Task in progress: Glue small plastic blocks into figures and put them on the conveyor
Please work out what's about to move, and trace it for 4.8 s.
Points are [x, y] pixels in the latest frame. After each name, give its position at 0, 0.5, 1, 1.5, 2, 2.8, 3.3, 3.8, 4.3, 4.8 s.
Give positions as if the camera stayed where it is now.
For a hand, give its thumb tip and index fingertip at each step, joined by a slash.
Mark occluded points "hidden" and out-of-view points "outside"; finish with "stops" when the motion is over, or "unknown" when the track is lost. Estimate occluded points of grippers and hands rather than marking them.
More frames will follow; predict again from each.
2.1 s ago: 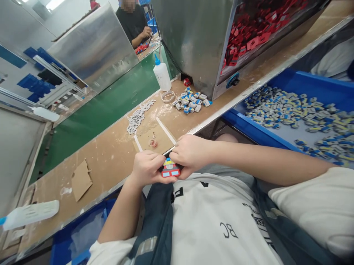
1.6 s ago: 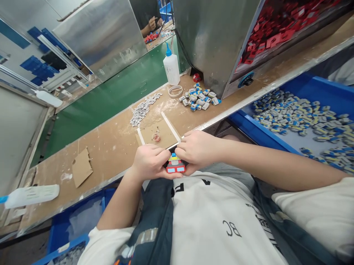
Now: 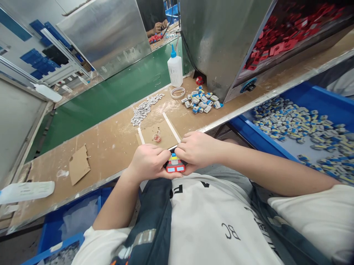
red toy block figure with blue, yellow and grey top: [175, 163] [175, 163] [174, 152] [165, 142] [169, 146] [170, 160] [174, 164] [174, 163] [174, 162] [175, 161]
left hand: [186, 175]/[159, 164] [184, 174]/[160, 164] [183, 167]/[177, 137] [174, 149]/[165, 132] [173, 147]/[165, 127] [177, 170]/[157, 158] [181, 178]/[161, 162] [182, 176]/[162, 161] stops
right hand: [176, 169]/[186, 155] [176, 170]/[187, 155] [172, 162]/[170, 148] [177, 153]/[172, 140] [170, 155]/[162, 139] [175, 164]/[168, 146] [175, 170]/[185, 153] [176, 168]/[186, 152] stops

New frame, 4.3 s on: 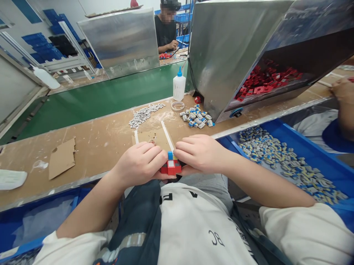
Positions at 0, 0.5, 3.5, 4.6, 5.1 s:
left hand: [177, 177]/[161, 161] [177, 176]/[161, 160] [168, 165]/[168, 154] [179, 176]/[162, 160] [177, 177]/[162, 161]
right hand: [172, 168]/[182, 157] [172, 169]/[182, 156] [170, 174]/[171, 152] [174, 173]/[181, 157] [173, 172]/[182, 158]

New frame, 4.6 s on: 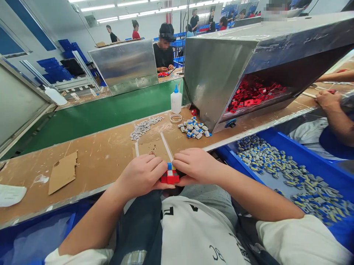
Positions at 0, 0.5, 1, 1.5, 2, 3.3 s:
red toy block figure with blue, yellow and grey top: [170, 174] [169, 175] [169, 175] [167, 172] [163, 166] [130, 113]
left hand: [177, 188]/[160, 172] [175, 189]/[160, 173] [175, 190]/[160, 172] [172, 184]/[160, 167] [164, 175]/[161, 157] [135, 113]/[133, 112]
right hand: [172, 185]/[179, 168] [171, 184]/[180, 169] [170, 183]/[180, 169] [168, 179]/[173, 162] [168, 180]/[163, 177] [177, 150]/[177, 151]

